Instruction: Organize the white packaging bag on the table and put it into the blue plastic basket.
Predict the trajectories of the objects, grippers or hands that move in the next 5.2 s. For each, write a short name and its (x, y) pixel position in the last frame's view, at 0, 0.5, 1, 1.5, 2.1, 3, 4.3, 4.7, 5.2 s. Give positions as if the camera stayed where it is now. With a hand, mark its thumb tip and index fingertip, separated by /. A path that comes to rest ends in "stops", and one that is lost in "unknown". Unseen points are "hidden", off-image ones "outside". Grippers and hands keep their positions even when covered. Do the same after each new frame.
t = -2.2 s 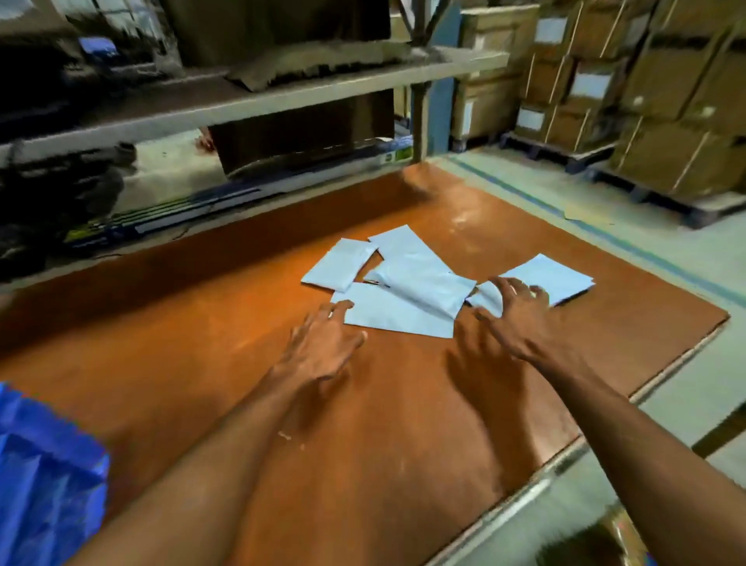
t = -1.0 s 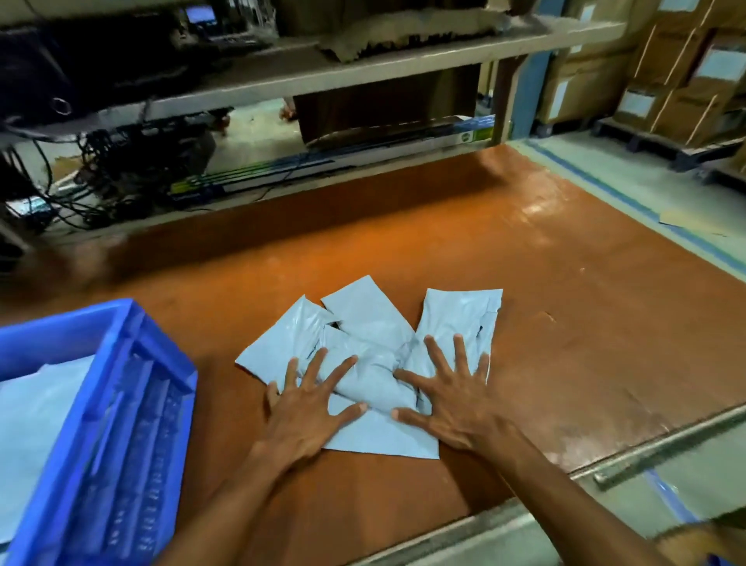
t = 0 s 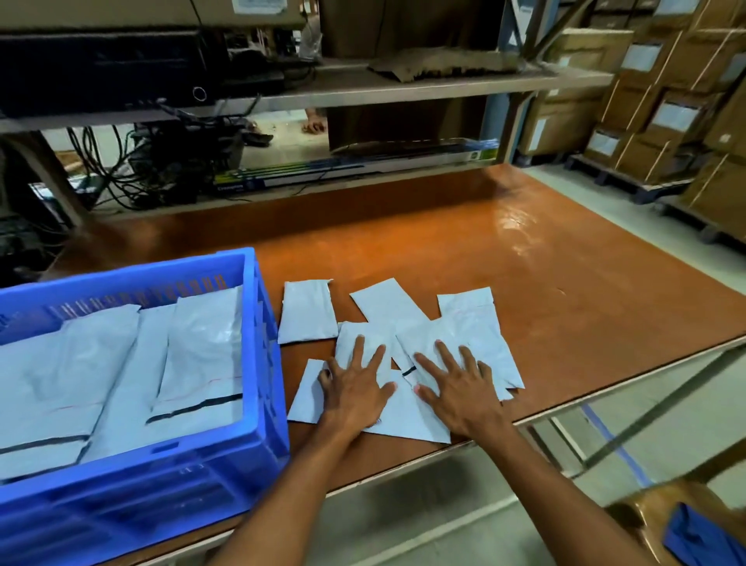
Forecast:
long flat white packaging bag: (379, 408) (379, 408) (379, 408) (379, 408) (379, 408) (360, 386) outside outside outside
long creased white packaging bag: (484, 338) (484, 338) (484, 338) (484, 338) (484, 338) (471, 343) (266, 208) outside outside
small white packaging bag: (361, 350) (363, 335) outside (62, 377) (72, 381) hidden hidden hidden hidden
small white packaging bag: (431, 352) (439, 347) (209, 241) (189, 347) (189, 368) hidden hidden hidden hidden
left hand: (395, 378)/(380, 340) (377, 375)/(376, 327) (91, 269)/(72, 213) (127, 379)/(117, 330) (181, 300)/(175, 266) (374, 366)/(368, 350) (105, 220)/(105, 166) outside outside
right hand: (416, 384)/(419, 350) (431, 371)/(426, 339) (247, 290)/(221, 241) (149, 369)/(168, 332) (223, 266)/(226, 256) (460, 363)/(460, 333) (274, 247)/(272, 216) outside outside

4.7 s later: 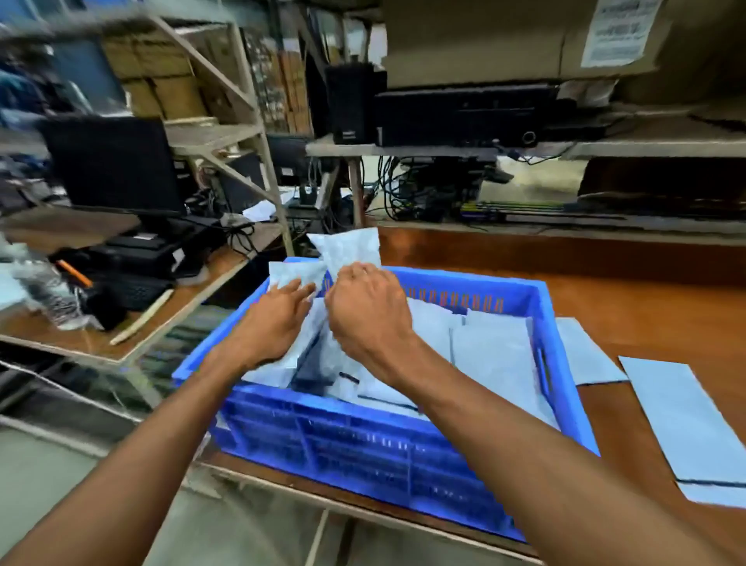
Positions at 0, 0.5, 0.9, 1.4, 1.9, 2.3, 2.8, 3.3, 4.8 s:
small white packaging bag: (585, 354) (585, 354) (585, 354) (574, 335) (576, 349) (596, 419) (589, 430) (681, 266) (355, 335)
long white bag with black stripe: (688, 426) (688, 426) (688, 426) (688, 426) outside outside outside outside (502, 366)
long flat white packaging bag: (289, 321) (277, 333) (274, 354) stops
long creased white packaging bag: (353, 286) (341, 338) (324, 339) stops
blue plastic basket: (390, 391) (390, 391) (390, 391) (390, 391) (390, 391) (390, 391) (390, 391) (390, 391) (380, 379)
left hand: (308, 301)/(308, 297) (302, 341)/(304, 314) (341, 287)/(333, 275) (662, 365)/(638, 340) (632, 381)/(598, 354) (656, 456)/(625, 437) (643, 443)/(622, 412) (742, 298)/(714, 250) (257, 336)/(251, 297)
right hand: (341, 292)/(347, 282) (319, 349)/(327, 321) (374, 297)/(379, 289) (706, 394)/(688, 377) (704, 455)/(687, 418) outside/(724, 470) (700, 463)/(683, 440) outside/(723, 280) (549, 365)/(557, 327)

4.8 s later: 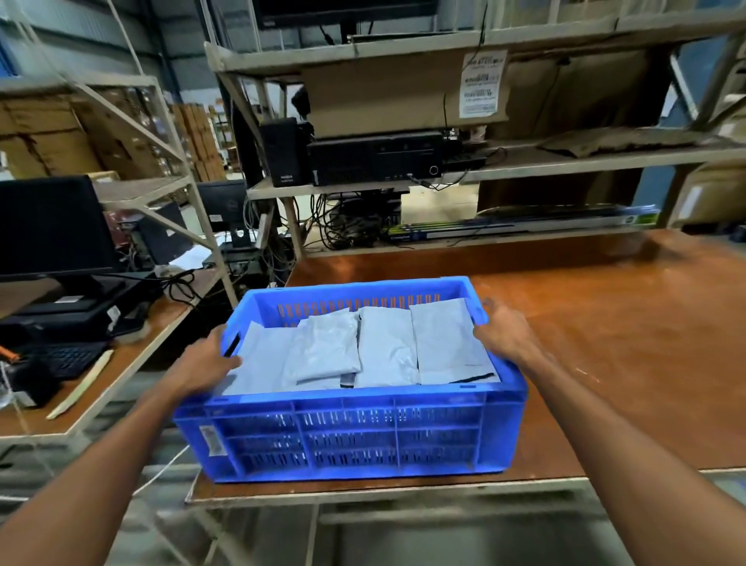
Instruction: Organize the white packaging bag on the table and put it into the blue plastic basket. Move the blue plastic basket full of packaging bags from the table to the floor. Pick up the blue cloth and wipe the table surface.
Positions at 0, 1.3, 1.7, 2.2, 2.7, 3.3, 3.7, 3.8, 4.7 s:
small white packaging bag: (326, 345) outside hidden hidden hidden outside outside stops
long flat white packaging bag: (256, 359) outside hidden hidden hidden outside outside stops
long creased white packaging bag: (295, 362) outside hidden hidden hidden outside outside outside hidden
blue plastic basket: (356, 376) outside hidden hidden hidden outside outside outside outside
left hand: (237, 362)/(223, 329) outside unknown

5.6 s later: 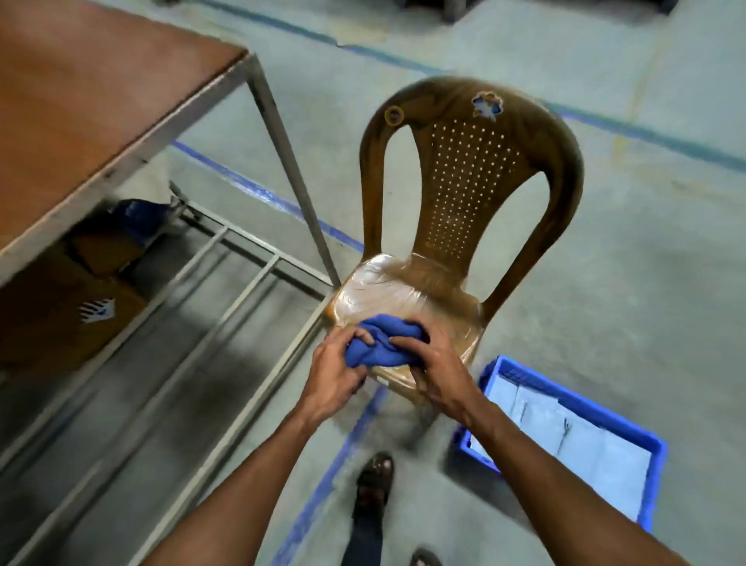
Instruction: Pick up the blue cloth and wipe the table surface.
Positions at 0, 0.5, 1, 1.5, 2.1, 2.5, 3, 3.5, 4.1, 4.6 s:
blue cloth: (385, 341) outside hidden outside outside outside outside outside outside outside
right hand: (406, 362)/(393, 339) outside unknown

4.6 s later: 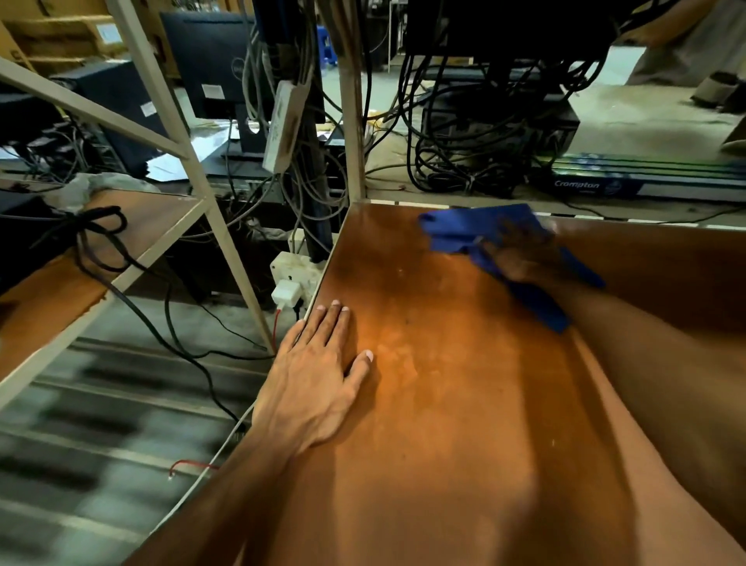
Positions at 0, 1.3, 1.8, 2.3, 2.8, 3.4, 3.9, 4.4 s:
blue cloth: (507, 251) outside outside outside hidden outside (741, 536) (706, 451)
left hand: (369, 348)/(346, 300) (295, 473)/(309, 413) (282, 506)/(298, 456) outside outside outside (497, 422)/(474, 366) (509, 393)/(483, 348)
right hand: (477, 245)/(498, 229) (384, 565)/(381, 479) outside outside unknown

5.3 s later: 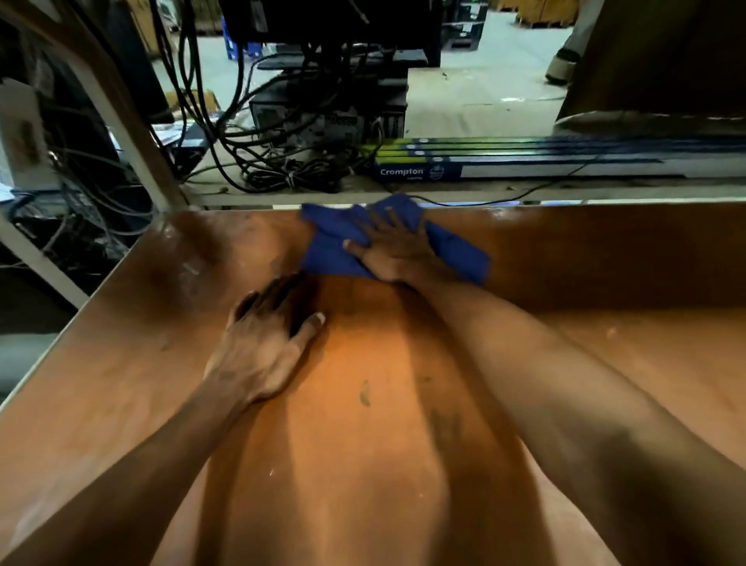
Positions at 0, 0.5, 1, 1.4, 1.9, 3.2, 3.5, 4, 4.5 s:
blue cloth: (385, 242) (506, 239) (519, 332) (657, 378) outside hidden hidden outside outside
right hand: (349, 241)/(354, 210) (465, 235)/(473, 207) (476, 320)/(479, 278) (588, 365)/(605, 327) outside/(691, 509) unknown

